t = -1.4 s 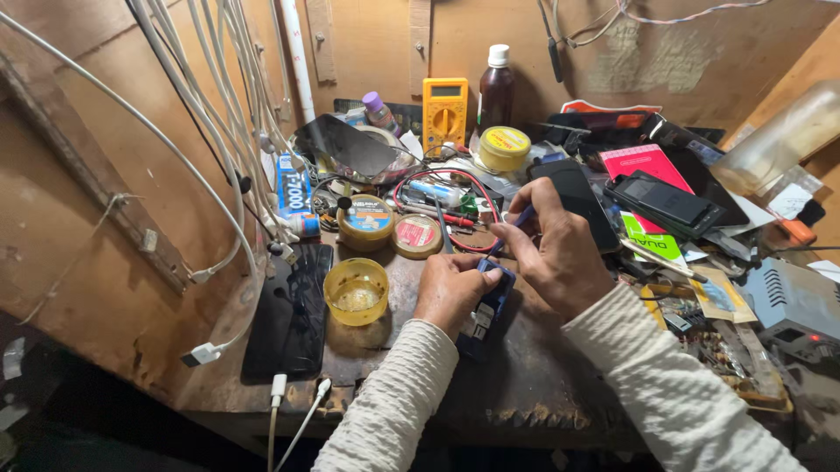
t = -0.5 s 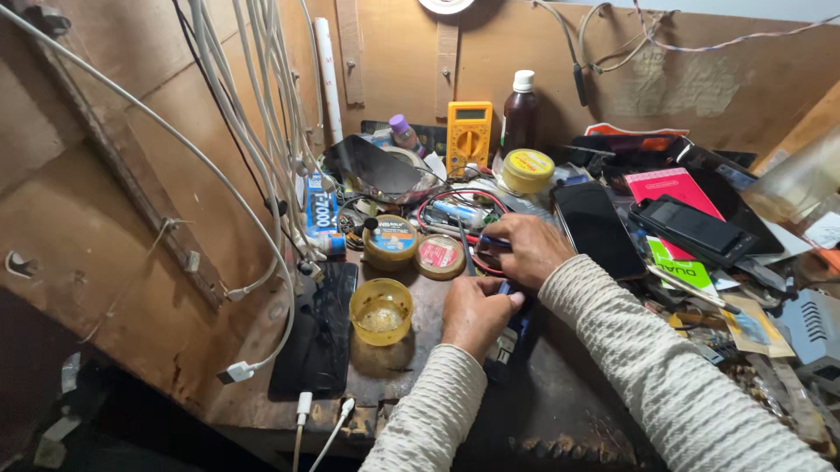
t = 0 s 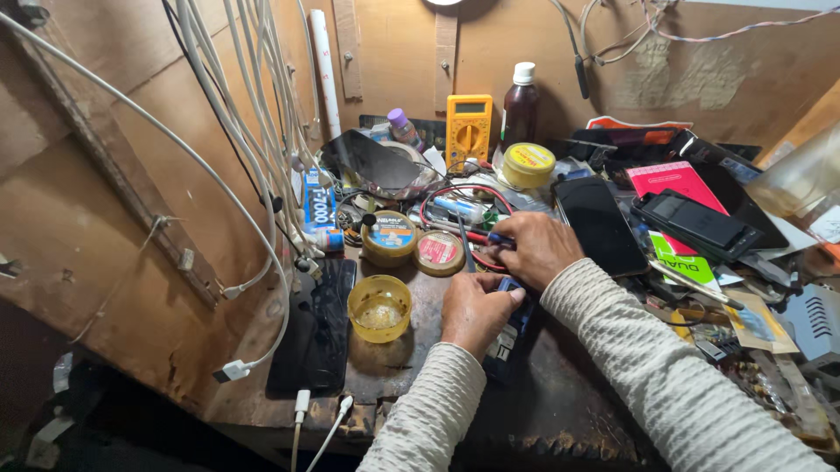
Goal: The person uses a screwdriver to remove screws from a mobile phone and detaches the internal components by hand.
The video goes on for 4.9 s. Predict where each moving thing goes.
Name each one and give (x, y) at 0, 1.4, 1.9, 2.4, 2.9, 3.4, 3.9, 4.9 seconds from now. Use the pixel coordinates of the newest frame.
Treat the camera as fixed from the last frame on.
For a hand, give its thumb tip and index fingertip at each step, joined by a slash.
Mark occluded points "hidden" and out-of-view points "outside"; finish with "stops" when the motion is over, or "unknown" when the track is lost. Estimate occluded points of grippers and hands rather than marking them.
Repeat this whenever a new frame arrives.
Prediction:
blue keypad phone: (507, 330) (512, 328) (507, 324) (509, 325) (508, 330) (509, 352) (510, 341) (512, 320)
blue screwdriver: (501, 241) (523, 229) (525, 221) (444, 233) (442, 239) (382, 261) (437, 205) (536, 105)
translucent yellow jar: (379, 308) (379, 308) (379, 308) (379, 308) (379, 308) (364, 307) (357, 304) (520, 94)
round lid with pink label: (440, 250) (440, 250) (440, 250) (429, 243) (434, 257) (377, 287) (371, 295) (516, 134)
left hand: (519, 293)/(510, 290) (519, 295)/(508, 291) (516, 292)/(514, 289) (512, 294)/(493, 290) (511, 293)/(493, 289) (515, 301)/(496, 273) (512, 308)/(493, 285) (514, 290)/(495, 287)
right hand: (493, 254)/(497, 238) (514, 246)/(513, 235) (517, 237)/(513, 226) (437, 275)/(422, 223) (436, 279)/(447, 230) (381, 312)/(384, 248) (378, 337)/(386, 257) (503, 159)/(533, 130)

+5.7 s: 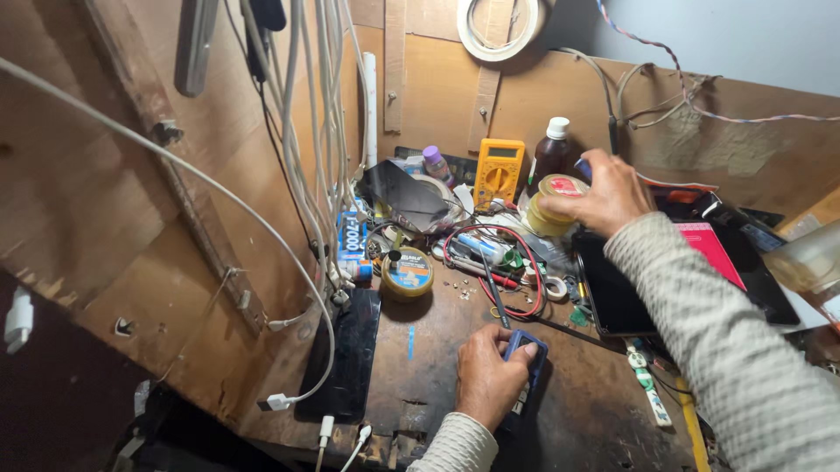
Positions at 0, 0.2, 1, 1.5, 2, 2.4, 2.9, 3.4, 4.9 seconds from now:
blue keypad phone: (525, 378) (525, 383) (523, 383) (526, 383) (509, 384) stops
blue screwdriver: (584, 168) (494, 257) (499, 256) (555, 232) (620, 205) (597, 200) (565, 169) (544, 165) (515, 266)
translucent yellow jar: (558, 206) (560, 227) (560, 227) (588, 222) (603, 220) (584, 208) (546, 186) (526, 189) (529, 194)
round lid with pink label: (563, 187) (564, 191) (564, 191) (585, 201) (606, 211) (591, 203) (554, 178) (529, 177) (530, 180)
tub with bright yellow lid: (542, 220) (542, 220) (542, 220) (542, 220) (542, 220) (558, 217) (532, 202) (526, 213) (525, 215)
slim metal tweezers: (493, 290) (493, 290) (493, 290) (493, 290) (493, 290) (493, 290) (493, 290) (493, 290) (486, 250)
left hand: (530, 346)/(512, 341) (531, 349)/(512, 344) (531, 348)/(512, 342) (531, 350)/(513, 344) (509, 334)/(492, 311) (520, 324)/(505, 300) (508, 322)/(499, 302) (505, 328)/(494, 310) (460, 324)/(459, 304)
right hand: (546, 201)/(587, 162) (506, 272)/(490, 252) (506, 267)/(484, 255) (536, 244)/(548, 232) (567, 236)/(616, 203) (554, 233)/(597, 201) (532, 212)/(570, 173) (512, 211)/(546, 167) (512, 276)/(510, 265)

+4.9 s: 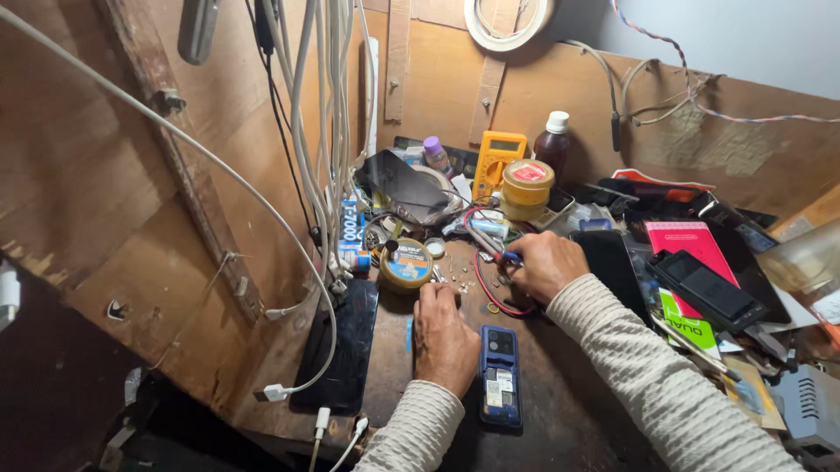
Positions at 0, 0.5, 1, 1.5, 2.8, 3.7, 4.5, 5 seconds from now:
blue screwdriver: (512, 258) (512, 256) (529, 254) (526, 261) (503, 249) (537, 239) (488, 254) (478, 246)
red and black multimeter leads: (496, 260) (494, 258) (501, 259) (500, 259) (487, 253) (494, 264) (479, 231) (491, 270)
slim metal tweezers: (484, 241) (487, 234) (494, 239) (490, 240) (480, 232) (525, 296) stops
right hand: (508, 268)/(507, 257) (522, 268)/(500, 252) (533, 268)/(515, 258) (540, 274)/(521, 259) (494, 257)/(497, 245) (528, 251)/(536, 244) (490, 258)/(484, 242) (488, 253)/(461, 237)

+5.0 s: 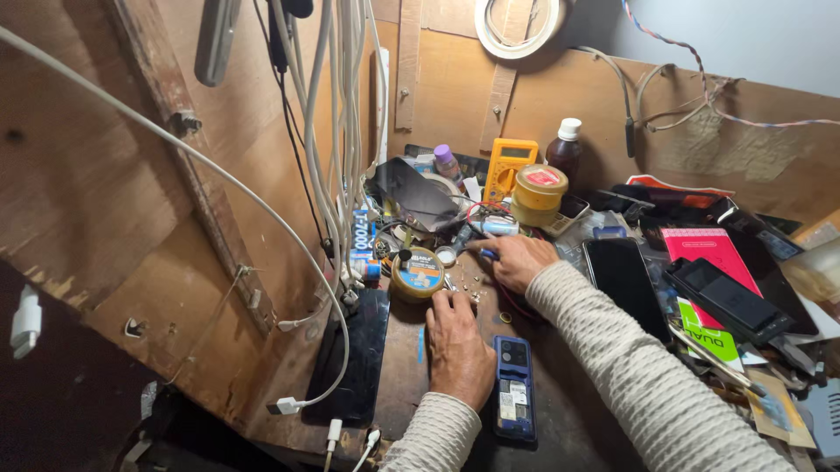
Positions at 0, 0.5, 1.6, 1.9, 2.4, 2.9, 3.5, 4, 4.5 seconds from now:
blue screwdriver: (488, 254) (501, 246) (497, 237) (513, 250) (568, 270) (693, 328) (645, 311) (636, 293) (660, 233)
black smartphone: (625, 285) (625, 285) (625, 285) (625, 285) (625, 285) (625, 285) (652, 291) (663, 268) (673, 228)
red and black multimeter leads: (501, 279) (506, 287) (507, 288) (508, 286) (538, 248) stops
left hand: (470, 337)/(467, 306) (471, 336)/(468, 306) (469, 337)/(465, 301) (469, 340)/(466, 306) (466, 339)/(466, 310) (552, 328)/(573, 301) (530, 318)/(539, 304) (567, 309)/(583, 292) (579, 313)/(617, 289)
right hand: (498, 261)/(471, 245) (501, 261)/(486, 248) (506, 246)/(492, 237) (505, 265)/(505, 250) (545, 276)/(557, 271) (657, 332)/(679, 334) (603, 328)/(663, 301) (605, 308)/(662, 292) (623, 257)/(686, 240)

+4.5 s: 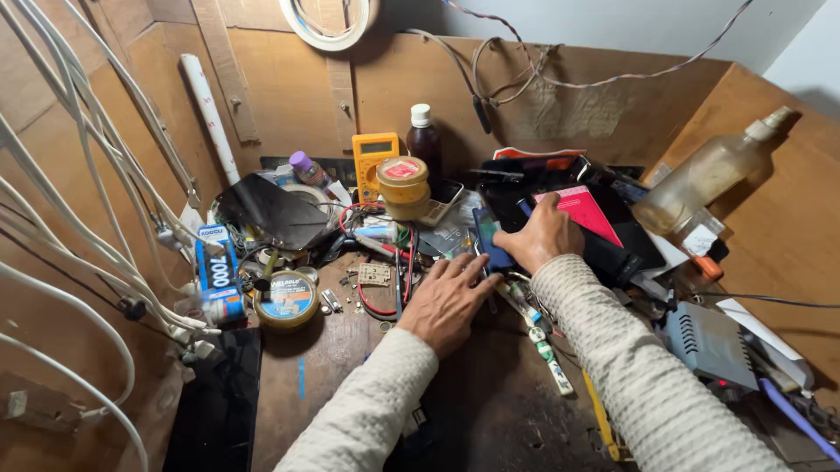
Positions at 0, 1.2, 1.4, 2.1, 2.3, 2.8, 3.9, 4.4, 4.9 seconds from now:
blue screwdriver: (525, 207) (536, 289) (537, 288) (501, 303) (509, 295) (479, 270) (506, 263) (485, 269) (526, 279)
left hand: (464, 306)/(494, 273) (470, 286)/(463, 286) (463, 276)/(453, 277) (437, 259)/(441, 260) (445, 262)/(442, 263) (455, 256)/(449, 254) (449, 249)/(448, 248) (454, 252)/(451, 252) (452, 261)/(450, 262)
right hand: (498, 238)/(549, 209) (527, 297)/(532, 287) (529, 299)/(530, 291) (507, 306)/(488, 282) (520, 301)/(505, 276) (481, 283)/(473, 264) (500, 266)/(493, 263) (478, 283)/(469, 262) (515, 288)/(513, 278)

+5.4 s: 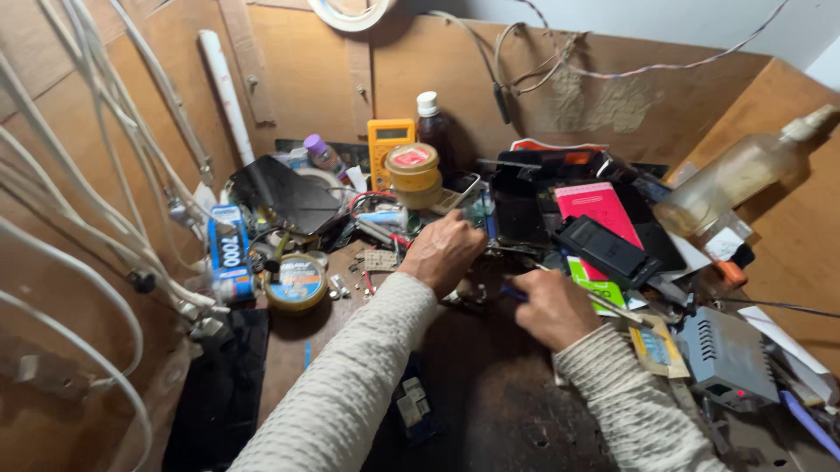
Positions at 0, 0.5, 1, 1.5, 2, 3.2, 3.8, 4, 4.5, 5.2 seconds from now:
blue keypad phone: (415, 403) (415, 403) (414, 386) (416, 372) (393, 364) (387, 361) stops
blue screwdriver: (514, 292) (538, 296) (549, 302) (527, 307) (496, 322) (507, 302) (497, 295) (470, 304) (518, 289) (494, 316)
long thin dark file: (470, 319) (470, 319) (470, 319) (470, 319) (470, 319) (470, 319) (470, 319) (438, 327) (483, 347) hidden
left hand: (469, 249)/(466, 249) (436, 261)/(440, 254) (431, 399)/(370, 355) (430, 405)/(388, 381) (390, 379)/(385, 363) (388, 375)/(380, 357) (388, 376)/(378, 360) (387, 377)/(378, 361) stops
right hand: (518, 302)/(508, 291) (528, 300)/(528, 290) (536, 313)/(545, 302) (511, 321)/(520, 311) (484, 331)/(498, 325) (494, 308)/(493, 293) (476, 308)/(486, 300) (442, 322)/(481, 323) (497, 303)/(512, 286) (471, 327)/(495, 332)

